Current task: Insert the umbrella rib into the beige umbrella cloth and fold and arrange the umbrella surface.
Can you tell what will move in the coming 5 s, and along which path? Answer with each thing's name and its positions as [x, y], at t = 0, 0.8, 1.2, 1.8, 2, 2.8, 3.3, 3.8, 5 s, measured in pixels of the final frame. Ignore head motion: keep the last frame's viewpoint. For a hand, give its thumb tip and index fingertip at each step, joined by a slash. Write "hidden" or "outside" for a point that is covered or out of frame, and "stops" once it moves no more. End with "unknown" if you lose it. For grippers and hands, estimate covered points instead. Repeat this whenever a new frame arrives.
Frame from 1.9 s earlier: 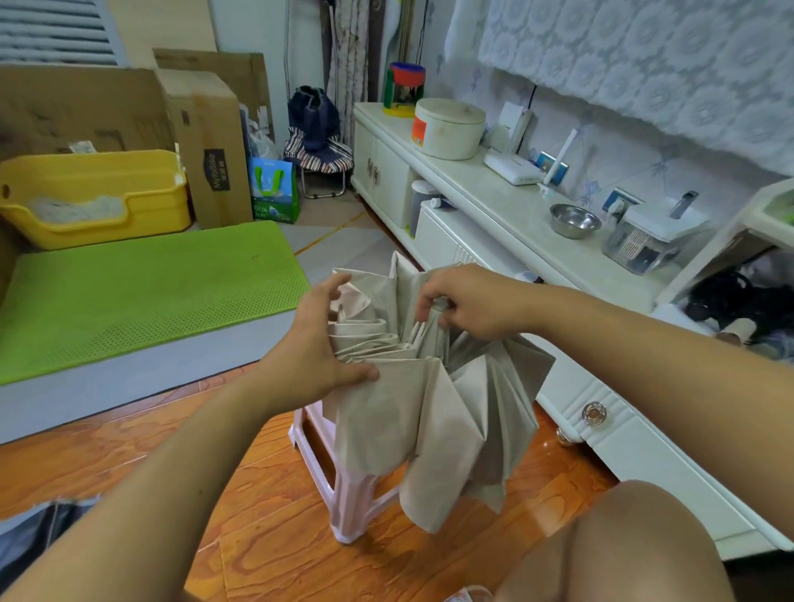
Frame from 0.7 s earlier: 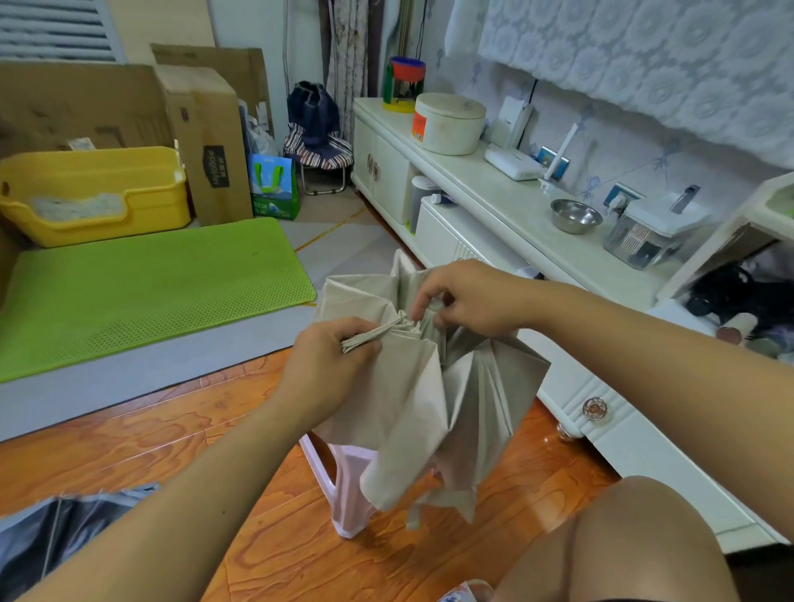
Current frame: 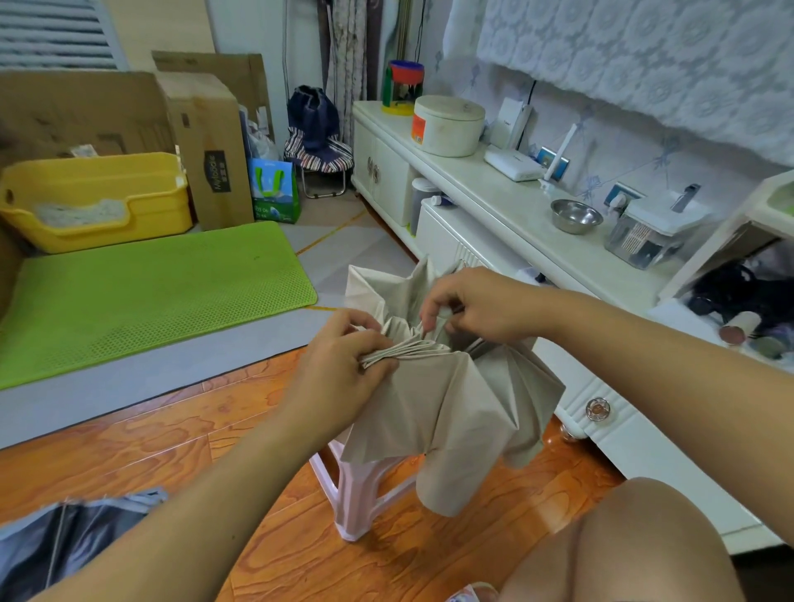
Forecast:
beige folding umbrella: [437, 379] [432, 377] [431, 379] [429, 377] [428, 374] [406, 358] stops
left hand: [393, 362]/[395, 350] [385, 356]/[395, 353] [380, 361]/[385, 350] [380, 360]/[389, 351] [386, 359]/[394, 355] [385, 356]/[386, 337] [390, 363]/[394, 354] [408, 356]/[398, 310] [388, 372]/[382, 326]
right hand: [450, 328]/[426, 331] [460, 325]/[428, 338] [452, 336]/[423, 346] [425, 336]/[409, 308] [418, 317]/[437, 308] [408, 323]/[403, 313] [410, 362]/[402, 326] [415, 355]/[399, 335] [426, 339]/[411, 320]

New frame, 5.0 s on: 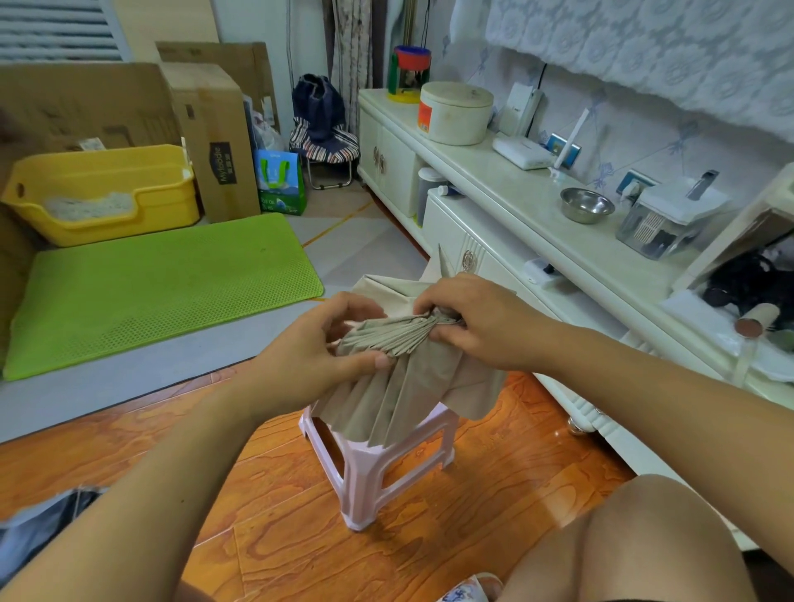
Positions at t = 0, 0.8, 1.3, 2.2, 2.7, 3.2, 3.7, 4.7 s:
beige folding umbrella: [407, 354] [405, 355] [403, 359] [391, 368] [408, 361] [392, 380] stops
left hand: [389, 365]/[383, 319] [397, 357]/[393, 307] [370, 343]/[369, 297] [396, 326]/[388, 353] [413, 376]/[403, 305] [396, 386]/[383, 370] [391, 387]/[377, 371] [394, 382]/[393, 368]
right hand: [429, 332]/[413, 312] [434, 337]/[418, 325] [436, 341]/[419, 329] [443, 348]/[420, 341] [433, 339]/[411, 329] [434, 362]/[410, 362] [436, 363]/[415, 367] [433, 355]/[404, 352]

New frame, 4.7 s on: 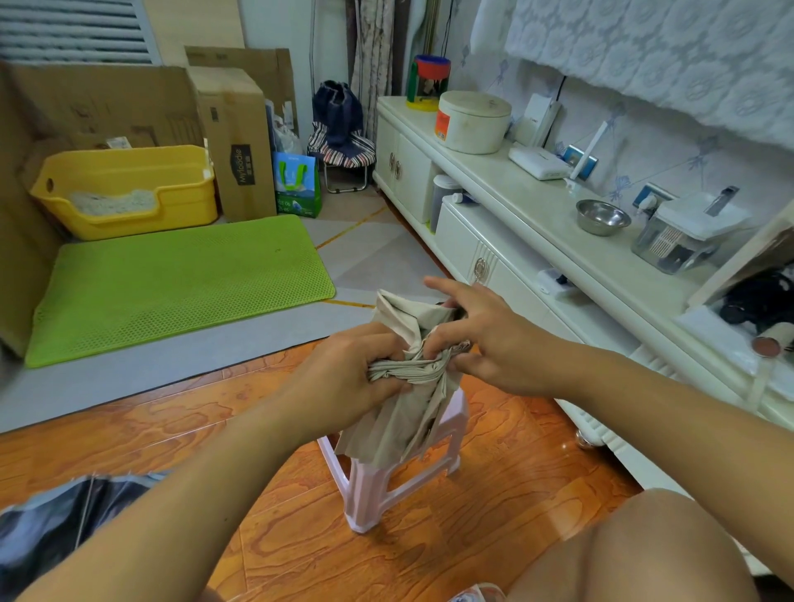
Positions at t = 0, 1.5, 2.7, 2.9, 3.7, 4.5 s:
beige folding umbrella: [407, 379] [426, 384] [414, 378] [414, 378] [437, 382] [433, 382]
left hand: [408, 384]/[407, 371] [416, 378]/[415, 371] [398, 370]/[404, 331] [396, 374]/[426, 326] [411, 372]/[453, 359] [399, 374]/[446, 369]
right hand: [446, 359]/[419, 355] [457, 339]/[410, 316] [446, 349]/[402, 313] [443, 341]/[403, 300] [423, 281]/[414, 308] [471, 335]/[438, 333]

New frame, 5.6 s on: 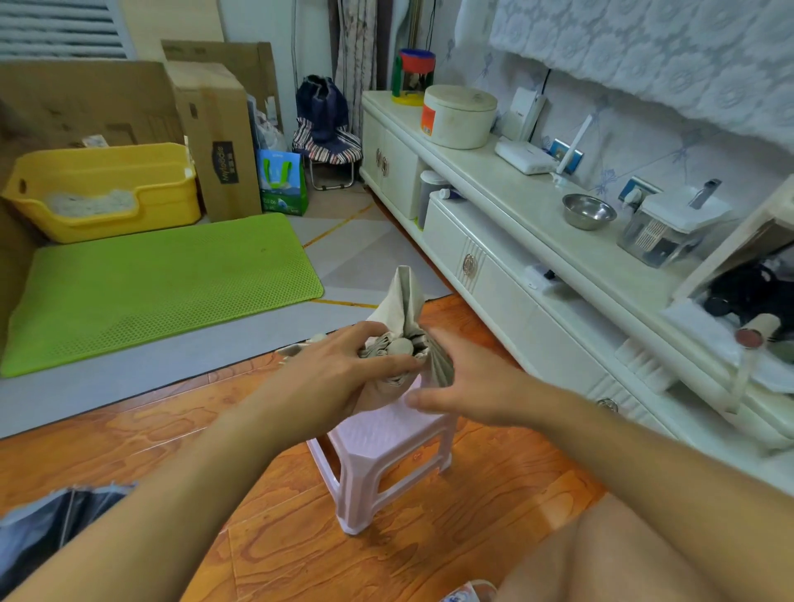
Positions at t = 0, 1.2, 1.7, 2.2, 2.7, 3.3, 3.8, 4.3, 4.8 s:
beige folding umbrella: [399, 354] [424, 366] [411, 359] [406, 375] [375, 389] [364, 399] [377, 400] [375, 395] [378, 412]
left hand: [375, 374]/[421, 361] [344, 382]/[340, 391] [342, 420]/[318, 409] [325, 407]/[322, 401] [297, 402]/[294, 386] [299, 401]/[294, 405] [297, 417]/[305, 392] [306, 428]/[304, 425] [313, 419]/[313, 409]
right hand: [402, 399]/[399, 333] [474, 330]/[470, 324] [470, 330]/[458, 336] [450, 344]/[440, 339] [445, 367]/[417, 353] [361, 390]/[367, 383] [379, 336]/[382, 342] [382, 324]/[380, 337] [373, 359]/[377, 374]

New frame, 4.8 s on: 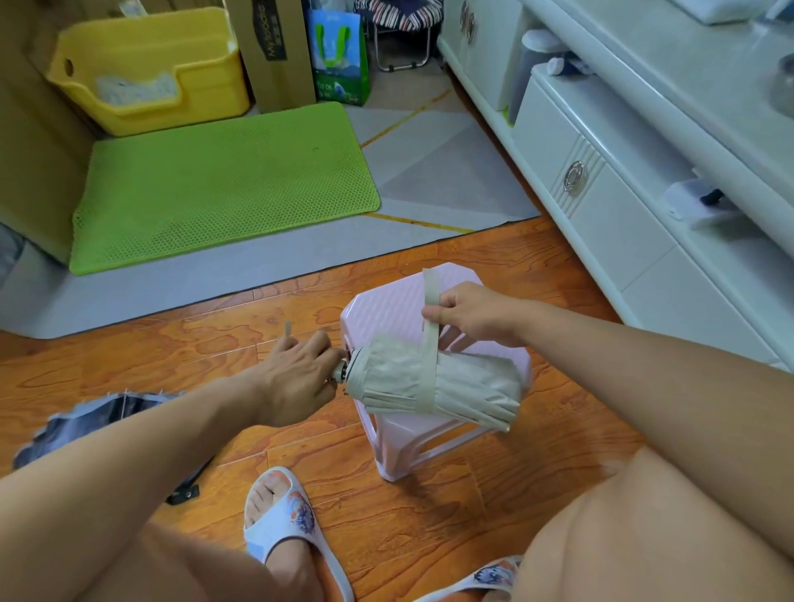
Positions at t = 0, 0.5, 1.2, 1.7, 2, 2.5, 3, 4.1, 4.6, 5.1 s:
beige folding umbrella: [424, 380] [418, 369] [417, 371] [418, 375] [414, 373] [398, 398] [419, 354] [421, 361] [416, 367] [421, 361]
left hand: [339, 380]/[344, 362] [326, 369]/[340, 339] [351, 360]/[344, 337] [379, 382]/[394, 351] [395, 393]/[394, 355] [385, 391]/[375, 385] [405, 377]/[390, 325] [404, 381]/[407, 338] [402, 382]/[404, 339] [367, 341]/[364, 330]
right hand: [423, 310]/[428, 330] [432, 314]/[433, 327] [422, 338]/[430, 349] [421, 333]/[437, 349] [424, 348]/[440, 359] [431, 380]/[429, 381] [440, 381]/[434, 378] [453, 369]/[449, 369] [437, 355]/[439, 352] [457, 322]/[453, 322]

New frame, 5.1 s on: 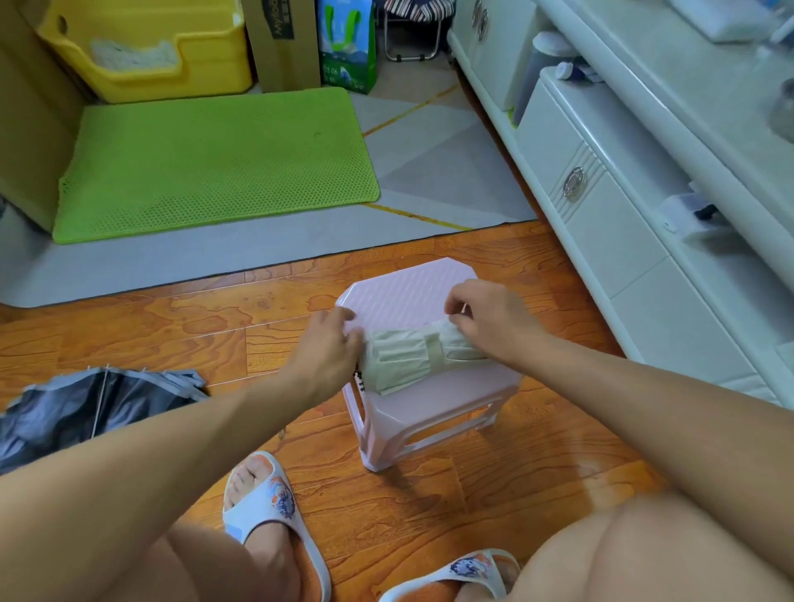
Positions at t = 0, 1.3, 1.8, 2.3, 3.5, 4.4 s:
beige folding umbrella: [416, 353] [487, 425] [546, 466] [627, 523] outside outside
left hand: [363, 329]/[359, 318] [431, 460]/[438, 411] unknown
right hand: [454, 317]/[450, 316] [563, 441]/[566, 422] unknown

